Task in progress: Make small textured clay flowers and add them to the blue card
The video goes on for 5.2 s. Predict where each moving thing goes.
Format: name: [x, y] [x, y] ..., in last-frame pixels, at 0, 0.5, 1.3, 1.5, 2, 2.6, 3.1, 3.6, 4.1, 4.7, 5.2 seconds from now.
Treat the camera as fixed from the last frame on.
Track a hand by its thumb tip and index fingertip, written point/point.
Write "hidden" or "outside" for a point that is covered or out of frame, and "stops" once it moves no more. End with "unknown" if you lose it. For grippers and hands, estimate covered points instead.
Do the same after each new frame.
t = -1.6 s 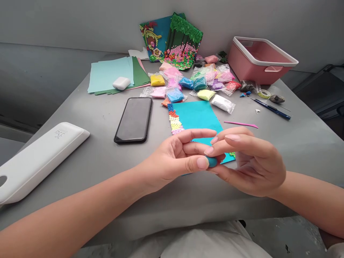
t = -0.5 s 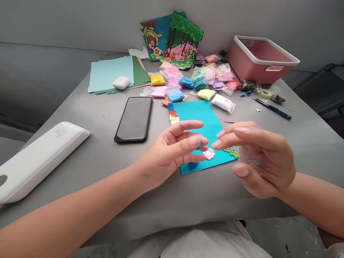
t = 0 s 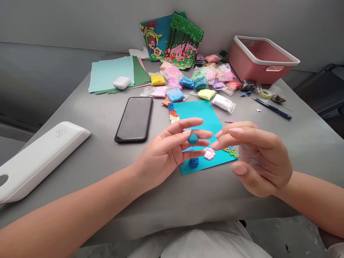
teal clay ball: [193, 139] [196, 143] [201, 150] [202, 152] [211, 155] [213, 159] [212, 158] [210, 156] [210, 154] [212, 157] [211, 150]
left hand: [197, 130]/[201, 123] [209, 141]/[200, 125] [207, 137]/[201, 126] [209, 140]/[208, 125] [213, 151]/[209, 120] [216, 162]/[213, 124] [216, 166]/[212, 125] [215, 165]/[213, 123] [213, 159]/[210, 118] [213, 160]/[211, 122] [217, 152]/[208, 126]
right hand: [231, 168]/[236, 132] [229, 168]/[233, 136] [227, 164]/[219, 143] [221, 158]/[212, 150] [217, 155]/[204, 151] [217, 159]/[207, 156] [218, 162]/[205, 156] [219, 159]/[210, 163] [220, 158]/[208, 157] [219, 157]/[207, 158] [217, 151]/[207, 150]

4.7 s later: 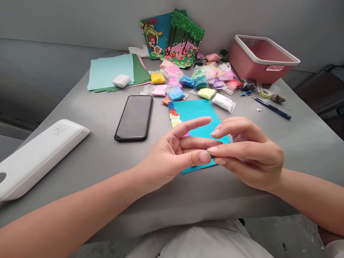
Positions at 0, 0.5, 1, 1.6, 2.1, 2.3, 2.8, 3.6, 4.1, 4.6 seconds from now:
teal clay ball: [211, 156] [210, 149] [227, 125] [223, 111] [214, 119] [208, 126] [202, 124] [202, 127] stops
blue card with clay flowers: [200, 131] [200, 131] [200, 131] [203, 134] [168, 119] [156, 125] stops
left hand: [213, 159]/[211, 121] [216, 150]/[208, 125] [187, 118]/[187, 105] [185, 109]/[173, 100] [155, 100]/[144, 79] [146, 102]/[131, 77] [197, 126]/[200, 111] [198, 128]/[204, 115] [195, 121]/[199, 116] [193, 119]/[198, 114]
right hand: [219, 156]/[206, 156] [216, 150]/[207, 149] [223, 131]/[222, 120] [222, 108]/[220, 106] [212, 122]/[210, 117] [209, 129]/[203, 122] [209, 131]/[199, 117] [200, 132]/[197, 127] [197, 134]/[195, 125] [196, 133]/[194, 126]

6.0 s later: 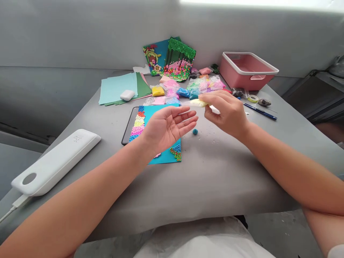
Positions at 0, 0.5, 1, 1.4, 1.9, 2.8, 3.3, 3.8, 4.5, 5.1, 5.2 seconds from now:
bag of pale yellow clay: [198, 102] [201, 112] [201, 111] [198, 119] [194, 122] [196, 140] [192, 135] [190, 125] [193, 125] stops
left hand: [184, 109]/[188, 109] [200, 120]/[199, 117] [196, 120]/[196, 119] [203, 125]/[202, 130] [198, 139]/[191, 153] [204, 142]/[205, 130] [199, 135]/[198, 126] [201, 118]/[187, 106] [208, 128]/[197, 123] [207, 125]/[197, 125] [206, 121]/[197, 124]
right hand: [207, 104]/[197, 100] [210, 117]/[204, 112] [213, 114]/[203, 115] [209, 130]/[199, 118] [209, 137]/[211, 148] [208, 138]/[214, 150] [198, 136]/[196, 137] [197, 126]/[199, 131] [199, 131]/[196, 126] [201, 127]/[197, 131] [203, 125]/[199, 131]

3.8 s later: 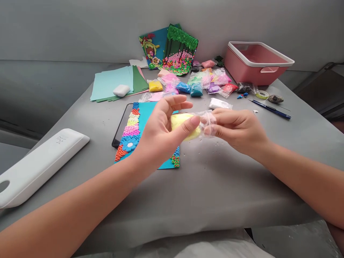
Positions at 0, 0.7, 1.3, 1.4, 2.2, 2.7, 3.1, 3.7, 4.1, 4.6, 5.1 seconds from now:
bag of pale yellow clay: [190, 125] [194, 126] [193, 128] [194, 128] [194, 130] [192, 131] [190, 123] [182, 117] [182, 115] [180, 114] [178, 113]
small piece of pale yellow clay: hidden hidden hidden hidden hidden [208, 136] [222, 116] [222, 111] [214, 110] [219, 112] [216, 102]
left hand: [204, 117]/[187, 102] [213, 130]/[199, 123] [212, 126]/[198, 125] [211, 121]/[199, 125] [212, 119]/[198, 122] [208, 119]/[196, 123] [201, 107]/[191, 117] [182, 102]/[178, 112] [174, 103]/[178, 109] [172, 103]/[177, 109] [164, 98]/[176, 104]
right hand: [199, 128]/[202, 134] [201, 133]/[197, 127] [203, 129]/[199, 133] [206, 126]/[201, 133] [204, 134]/[203, 138] [201, 141]/[193, 138] [214, 116]/[216, 120] [220, 93]/[212, 100] [210, 108]/[208, 102] [207, 106]/[210, 108] [206, 108]/[208, 98]

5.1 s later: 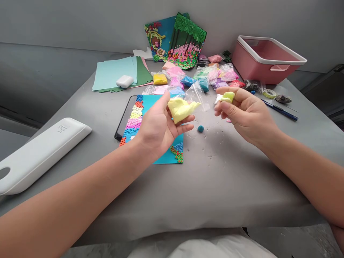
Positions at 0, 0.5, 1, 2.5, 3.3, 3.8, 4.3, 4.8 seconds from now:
small piece of pale yellow clay: [227, 97] [230, 103] [234, 114] [221, 107] [219, 113] [220, 115] [220, 117] [221, 118]
right hand: [216, 103]/[218, 93] [232, 90]/[226, 111] [230, 88]/[232, 119] [215, 106]/[212, 104] [213, 106]/[208, 113] [200, 126]/[198, 125] [207, 118]/[200, 124] [209, 122]/[200, 130]

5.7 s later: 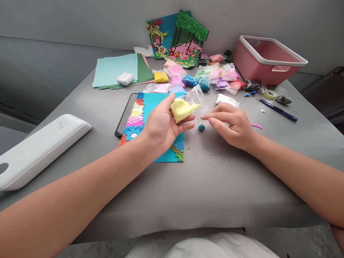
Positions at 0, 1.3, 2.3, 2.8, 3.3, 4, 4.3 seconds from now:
bag of pale yellow clay: [185, 108] [184, 101] [183, 117] stops
small piece of pale yellow clay: hidden [224, 102] [220, 114] [217, 120] [214, 119] [236, 94] [229, 107]
left hand: [175, 92]/[184, 101] [181, 93]/[179, 97] [235, 126]/[214, 114] [222, 119]/[207, 115] [217, 115]/[209, 105] [187, 88]/[191, 92] [178, 94]/[185, 99]
right hand: [209, 119]/[202, 122] [221, 100]/[222, 92] [209, 133]/[200, 119] [213, 120]/[209, 125] [210, 124]/[203, 117] [237, 84]/[233, 83] [221, 105]/[219, 107]

